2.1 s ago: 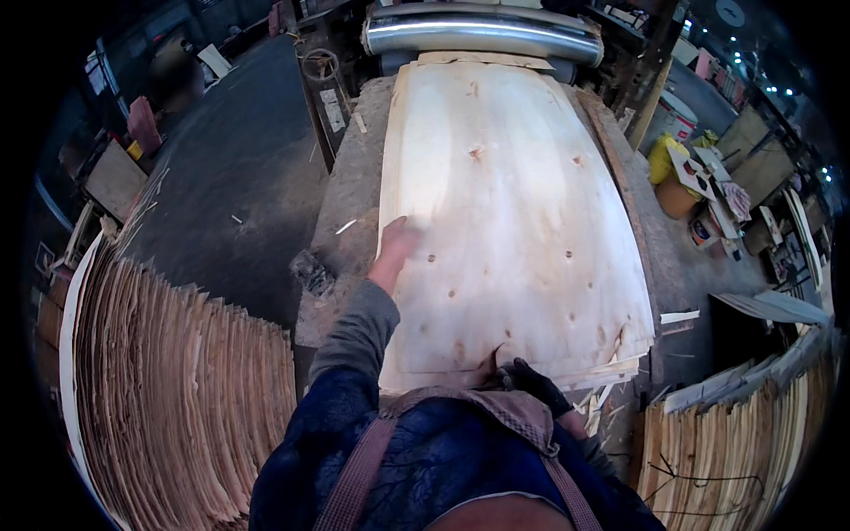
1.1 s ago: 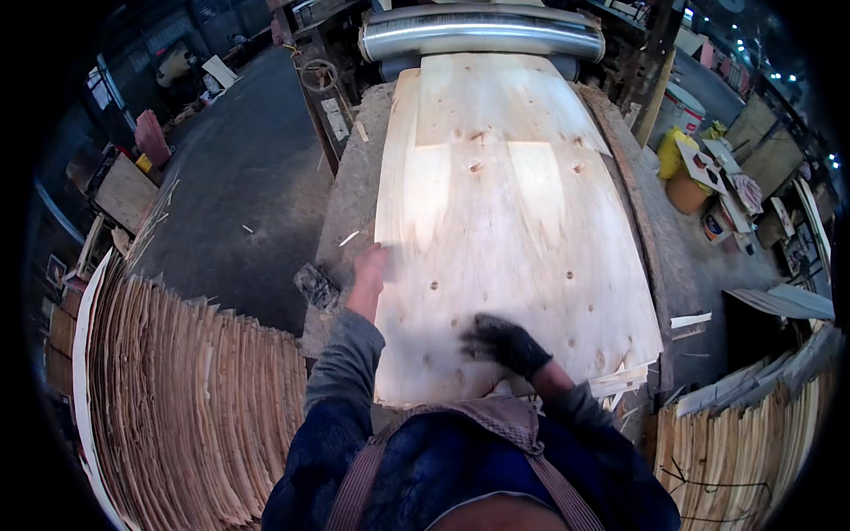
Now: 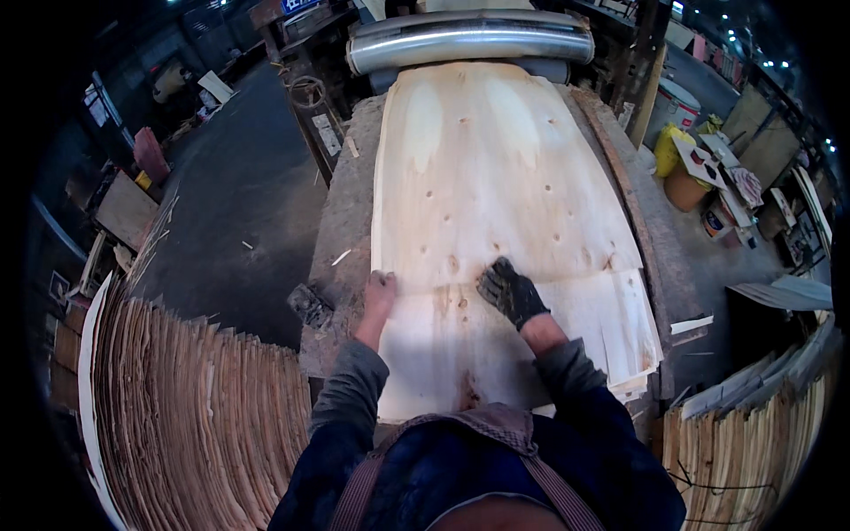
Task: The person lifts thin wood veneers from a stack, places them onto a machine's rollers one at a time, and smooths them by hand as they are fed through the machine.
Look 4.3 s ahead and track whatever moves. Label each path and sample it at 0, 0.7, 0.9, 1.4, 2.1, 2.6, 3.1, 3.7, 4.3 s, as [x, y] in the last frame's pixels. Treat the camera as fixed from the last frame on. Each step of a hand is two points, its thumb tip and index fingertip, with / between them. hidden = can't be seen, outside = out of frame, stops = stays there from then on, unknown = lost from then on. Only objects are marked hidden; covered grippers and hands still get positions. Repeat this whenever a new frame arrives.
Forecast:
pale knotted veneer sheet: [491, 166] [462, 97] [462, 97] hidden hidden hidden hidden hidden hidden
pale veneer sheet with a thin stripe: [498, 339] [500, 250] [484, 247] [475, 216] [452, 113] [452, 113] hidden hidden hidden
pale gray-speckled veneer sheet: hidden hidden hidden [437, 398] [437, 398] [495, 246] [489, 237] [496, 185] [483, 111]
left hand: [388, 274]/[380, 274] [385, 268]/[381, 264] [374, 261]/[372, 254] [370, 231]/[371, 219] [401, 282]/[384, 276] [385, 267]/[382, 257] [388, 281]/[380, 279] [395, 221]/[392, 221] [386, 268]/[382, 266]
right hand: [503, 264]/[498, 262] [495, 363]/[479, 362] [501, 385]/[484, 389] [516, 371]/[503, 375] [488, 269]/[480, 261] [507, 390]/[489, 390] [530, 401]/[516, 403] [516, 307]/[505, 316] [488, 321]/[476, 315]

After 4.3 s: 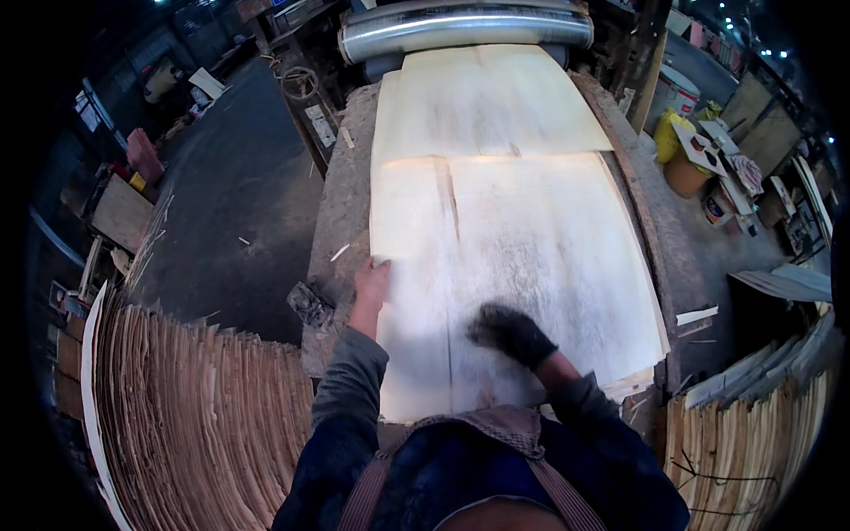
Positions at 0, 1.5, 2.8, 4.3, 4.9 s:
pale gray-speckled veneer sheet: hidden [522, 258] [498, 182] hidden hidden
pale split veneer sheet: hidden hidden [488, 364] [481, 238] [491, 143]
left hand: [386, 262]/[382, 259] [398, 278]/[379, 265] [383, 228]/[379, 222] [362, 231]/[350, 221] [402, 288]/[380, 276]
right hand: [494, 315]/[481, 309] [493, 248]/[479, 247] [508, 303]/[499, 301] [520, 409]/[511, 393] [493, 239]/[482, 237]

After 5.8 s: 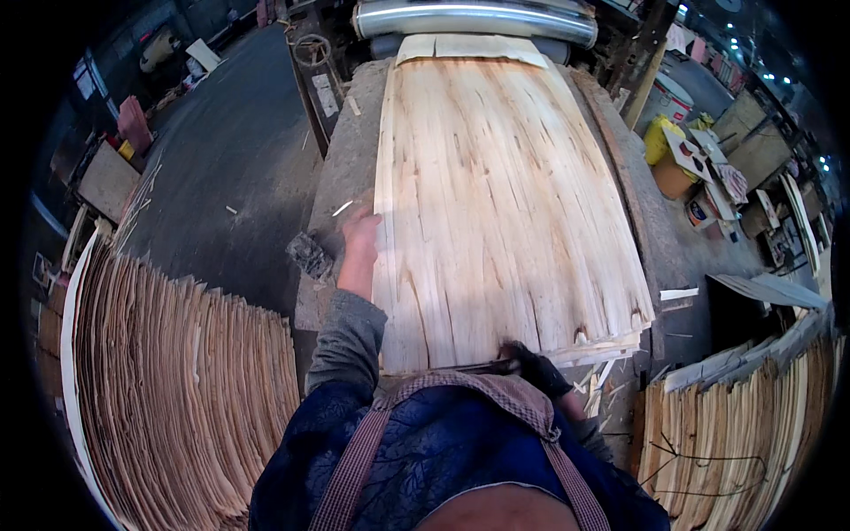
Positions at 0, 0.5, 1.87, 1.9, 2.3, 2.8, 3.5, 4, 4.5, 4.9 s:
tan streaked veneer sheet: [502, 199] [510, 176] [516, 101] [515, 95] [509, 41] [509, 41] hidden hidden hidden hidden
tan streaked veneer sheet: hidden hidden [498, 273] [498, 273] [511, 200] [507, 184] [526, 104] [497, 49] [497, 49] hidden
veneer sheet with one brown band: hidden hidden hidden hidden hidden hidden [493, 295] [493, 295] [508, 193] [507, 175]
left hand: [379, 217]/[376, 207] [374, 186]/[376, 180] [397, 251]/[379, 241] [395, 251]/[377, 241] [385, 241]/[382, 234] [379, 205]/[380, 187] [388, 240]/[367, 223] [406, 248]/[383, 241] [382, 210]/[380, 197] [386, 184]/[382, 175]
right hand: [514, 354]/[503, 352] [508, 355]/[499, 348] [501, 205]/[483, 201] [498, 203]/[481, 199] [494, 292]/[477, 287] [533, 349]/[516, 349] [497, 223]/[484, 222] [504, 287]/[492, 281] [528, 352]/[517, 352] [527, 322]/[520, 320]

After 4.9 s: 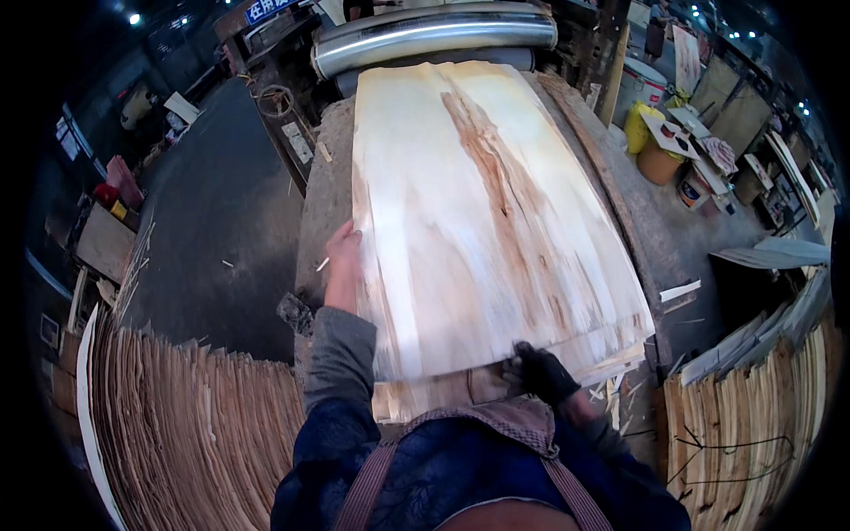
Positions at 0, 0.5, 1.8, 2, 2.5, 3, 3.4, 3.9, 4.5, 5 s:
veneer sheet with one brown band: [481, 206] [467, 137] hidden hidden hidden hidden hidden hidden hidden hidden
veneer sheet with two brown bands: [458, 390] [458, 390] [479, 224] [482, 218] [477, 173] [480, 125] [425, 85] [425, 85] hidden hidden
veneer sheet with one brown band: hidden hidden hidden hidden [482, 361] [482, 361] [485, 242] [477, 228] [480, 192] [468, 136]
left hand: [361, 234]/[357, 224] [405, 296]/[372, 283] [394, 283]/[384, 275] [394, 270]/[385, 258] [369, 199]/[365, 189] [366, 233]/[355, 225] [381, 263]/[373, 259] [364, 235]/[362, 220] [362, 205]/[359, 197] [402, 295]/[376, 279]
right hand: [522, 352]/[515, 351] [484, 238]/[469, 236] [538, 396]/[528, 391] [540, 392]/[528, 388] [529, 362]/[513, 360] [498, 239]/[486, 236] [503, 313]/[490, 308] [541, 384]/[530, 384] [524, 331]/[517, 331] [482, 245]/[471, 239]

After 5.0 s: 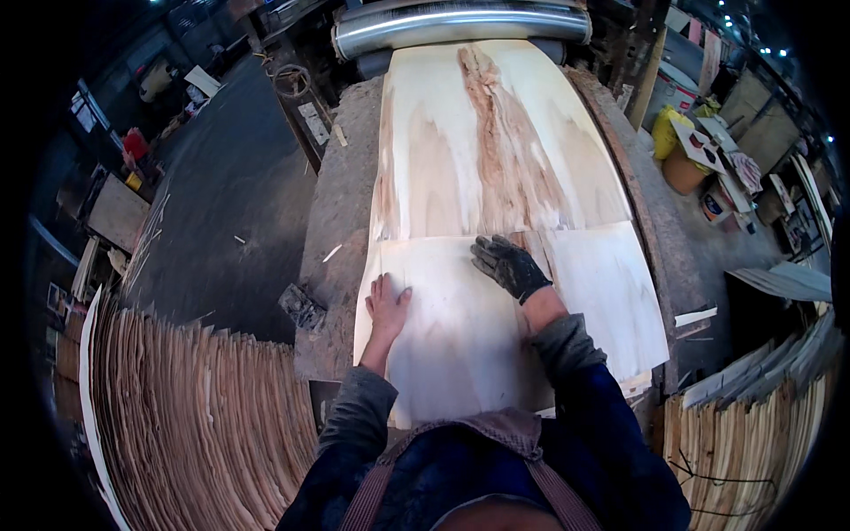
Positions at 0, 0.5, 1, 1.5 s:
left hand: [409, 294]/[384, 274] [411, 261]/[399, 255] [398, 235]/[405, 236] [363, 237]/[361, 235]
right hand: [496, 250]/[485, 242] [545, 295]/[531, 283] [612, 205]/[628, 201] [601, 219]/[603, 218]

